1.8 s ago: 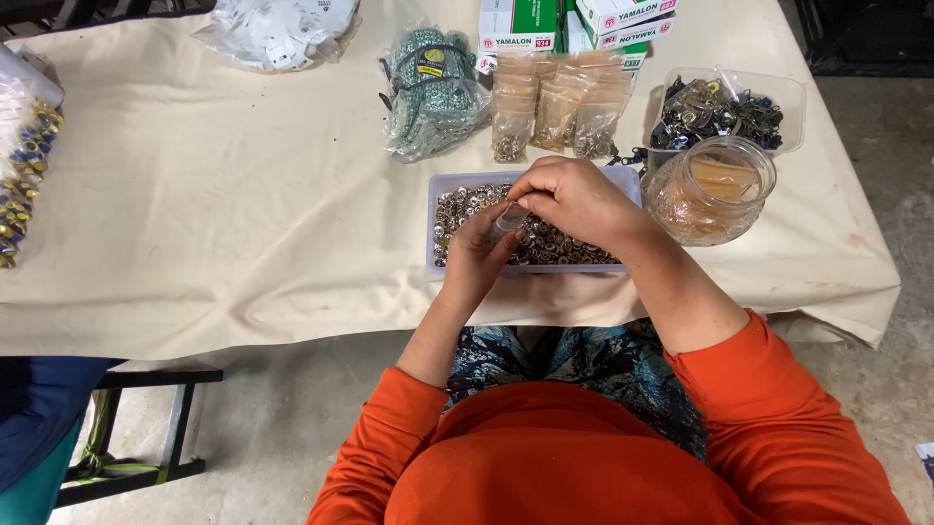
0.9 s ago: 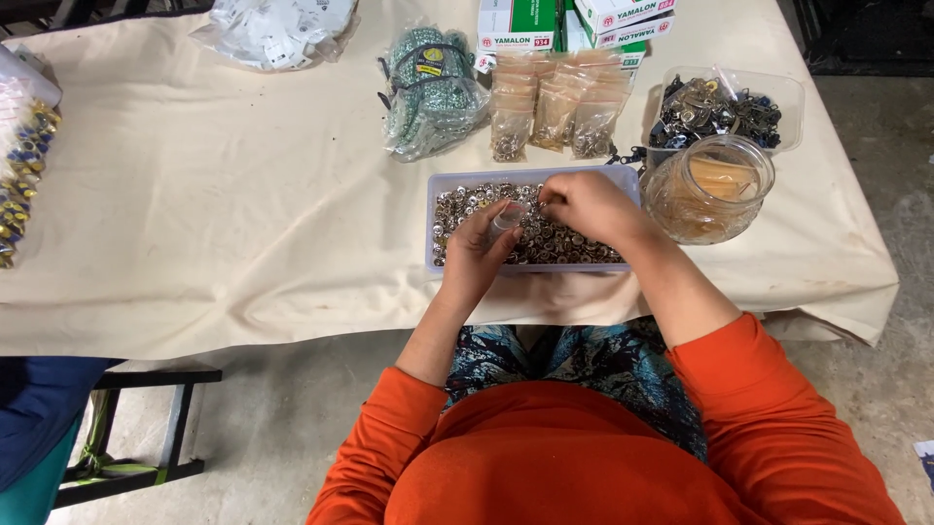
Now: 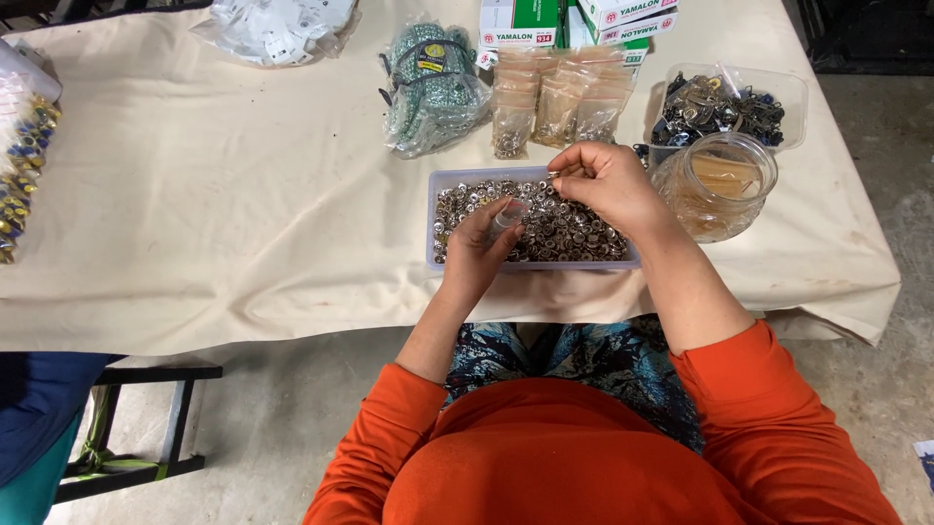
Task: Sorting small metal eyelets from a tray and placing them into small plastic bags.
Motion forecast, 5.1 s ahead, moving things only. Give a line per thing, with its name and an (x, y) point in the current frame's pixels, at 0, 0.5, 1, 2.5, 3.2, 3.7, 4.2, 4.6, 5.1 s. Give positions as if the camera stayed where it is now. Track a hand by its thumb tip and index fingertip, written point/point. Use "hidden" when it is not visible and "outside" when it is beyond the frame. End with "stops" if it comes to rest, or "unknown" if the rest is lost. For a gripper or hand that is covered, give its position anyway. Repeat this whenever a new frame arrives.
pinch of small metal eyelets: (553, 175) (520, 191) (513, 204) hidden hidden hidden hidden hidden hidden
right hand: (555, 187)/(552, 165) (524, 197)/(516, 187) (520, 209)/(514, 200) (545, 191)/(537, 183) (521, 197)/(514, 198) (555, 222)/(541, 208) (552, 191)/(534, 189) (537, 196)/(521, 194) (528, 193)/(520, 194)

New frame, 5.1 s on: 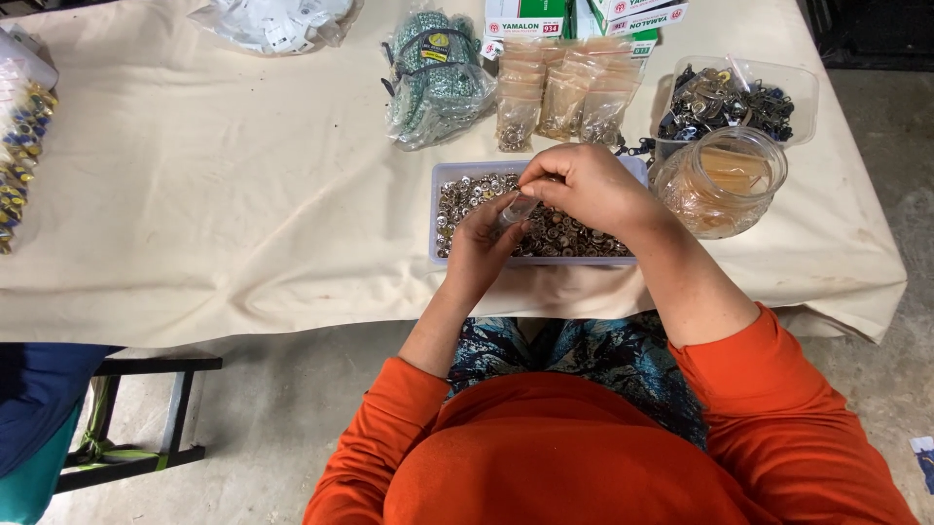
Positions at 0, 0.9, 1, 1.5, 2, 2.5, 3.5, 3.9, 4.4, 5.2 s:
pinch of small metal eyelets: hidden hidden hidden hidden (562, 182) (547, 176) (520, 191) (530, 182) hidden hidden
right hand: (533, 186)/(525, 187) (520, 197)/(518, 202) (514, 199)/(514, 204) (572, 227)/(568, 211) (567, 186)/(560, 182) (549, 185)/(540, 182) (524, 192)/(514, 185) (534, 183)/(522, 178) (560, 223)/(550, 216) (567, 196)/(560, 192)

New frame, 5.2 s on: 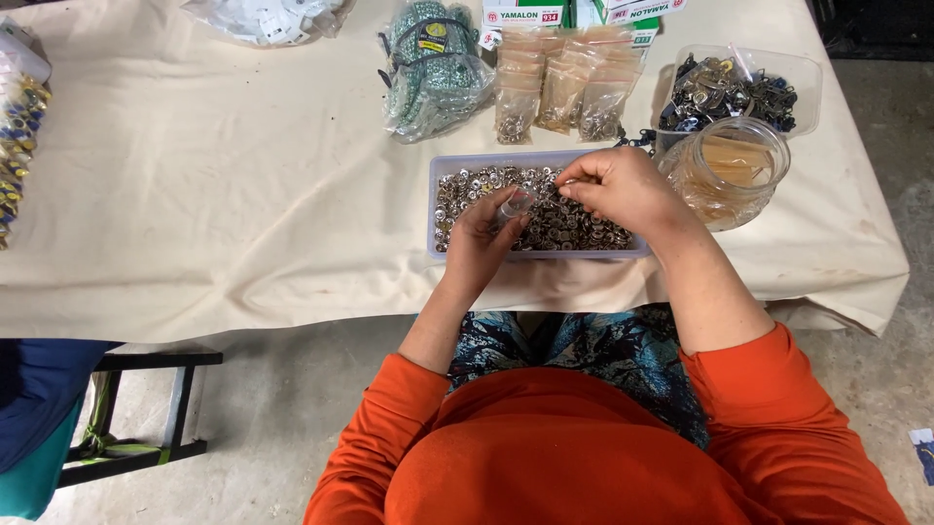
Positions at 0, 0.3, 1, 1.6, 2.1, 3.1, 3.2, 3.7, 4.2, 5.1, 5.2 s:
small clear plastic zip bag: (514, 204) (515, 206) (516, 203) (515, 204) (514, 204) (533, 217) (538, 213) (573, 239) (566, 112) stops
left hand: (528, 220)/(518, 190) (529, 219)/(520, 190) (529, 218)/(520, 191) (528, 219)/(518, 191) (530, 220)/(521, 192) (552, 254)/(534, 192) (568, 256)/(561, 233) (563, 295)/(574, 271) (556, 303)/(568, 285) stops
right hand: (567, 189)/(560, 185) (535, 187)/(525, 183) (546, 181)/(536, 180) (567, 192)/(554, 184) (533, 184)/(517, 178) (535, 195)/(533, 191) (539, 202)/(529, 164) (590, 237)/(579, 228) (576, 110)/(570, 112) (738, 137)/(735, 130) (742, 148)/(738, 134)

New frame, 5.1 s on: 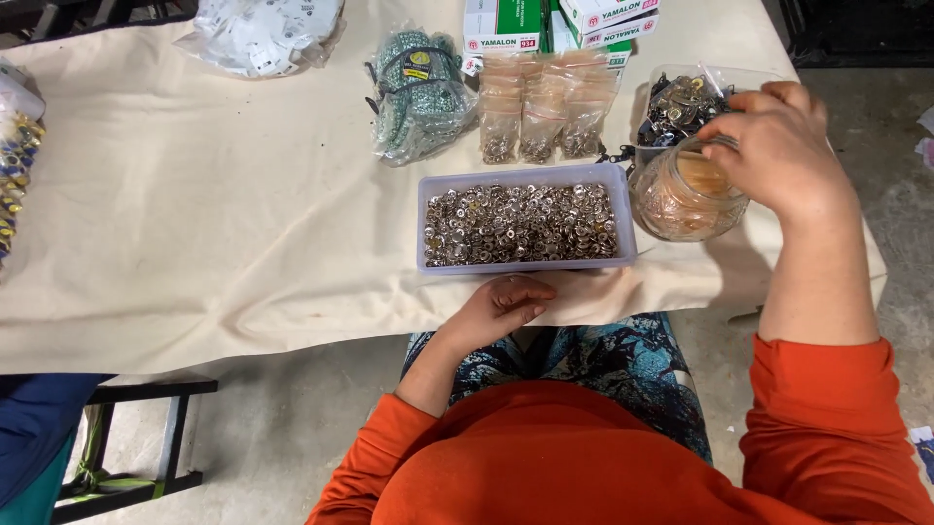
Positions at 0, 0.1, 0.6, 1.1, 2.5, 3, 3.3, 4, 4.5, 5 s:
small clear plastic zip bag: hidden hidden (712, 143) (524, 264) (529, 314) (497, 285) (464, 257) (485, 217) (492, 213) (493, 214)
pinch of small metal eyelets: hidden hidden hidden hidden hidden hidden hidden (547, 188) (518, 183) (517, 191)
left hand: (540, 308)/(554, 296) (541, 308)/(555, 296) (545, 306)/(560, 296) (507, 242)/(536, 239) (536, 335)/(550, 310) (502, 288)/(515, 255) (462, 252)/(467, 214) (501, 229)/(486, 190) (512, 228)/(494, 186) (512, 230)/(495, 190)
right hand: (707, 149)/(704, 142) (713, 159)/(709, 145) (749, 140)/(743, 132) (540, 311)/(523, 288) (538, 328)/(531, 333) (503, 202)/(477, 193) (499, 212)/(474, 211) (554, 185)/(545, 186) (524, 190)/(510, 181) (524, 197)/(507, 183)

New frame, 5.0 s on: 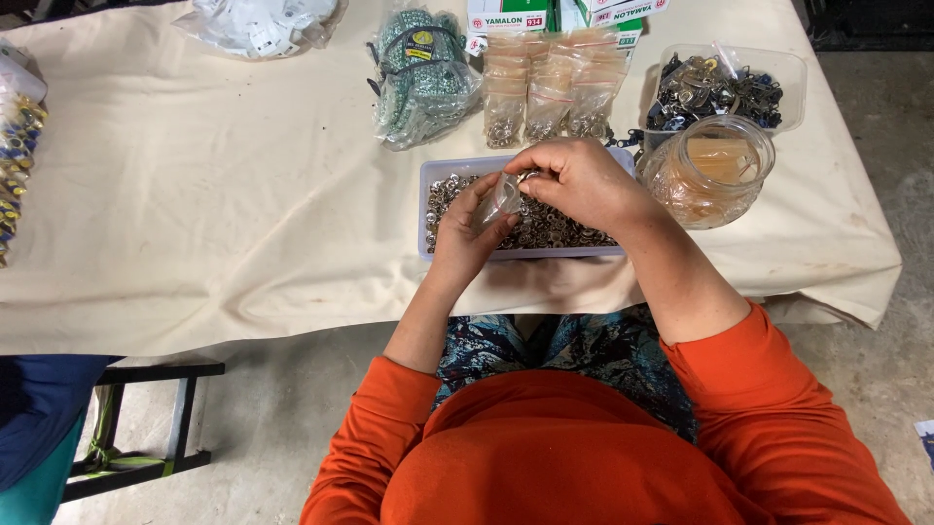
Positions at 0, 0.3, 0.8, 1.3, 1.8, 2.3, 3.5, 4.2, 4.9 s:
right hand: (529, 184)/(512, 170) (527, 181)/(515, 174) (528, 177)/(513, 182) (527, 204)/(510, 200) (545, 205)/(536, 184) (555, 181)/(545, 176) (514, 189)/(505, 183) (555, 218)/(533, 196) (559, 184)/(549, 175)

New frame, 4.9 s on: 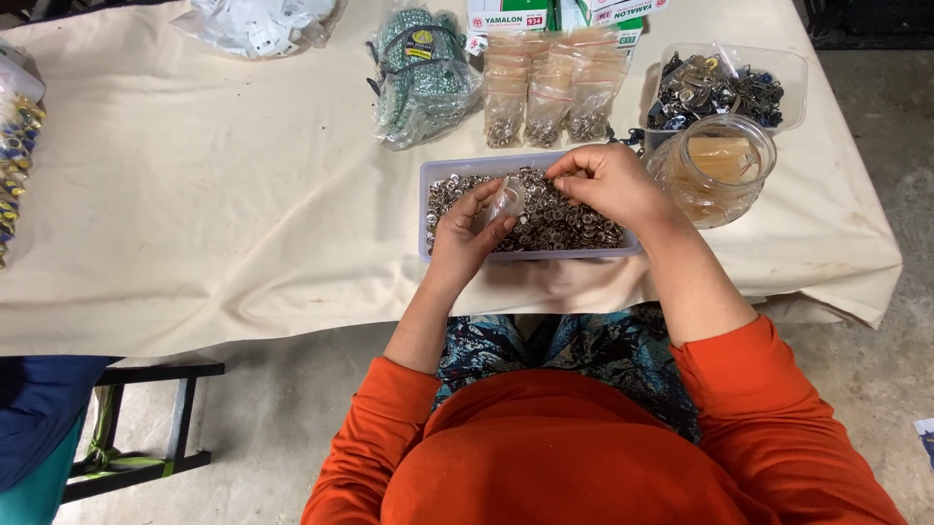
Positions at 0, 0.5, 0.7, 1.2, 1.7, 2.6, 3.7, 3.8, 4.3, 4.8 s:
right hand: (559, 183)/(549, 175) (523, 182)/(513, 179) (529, 176)/(519, 176) (523, 180)/(510, 183) (558, 197)/(551, 194) (534, 173)/(519, 170) (541, 208)/(538, 203) (556, 203)/(542, 197) (554, 188)/(537, 179) (525, 183)/(513, 168)

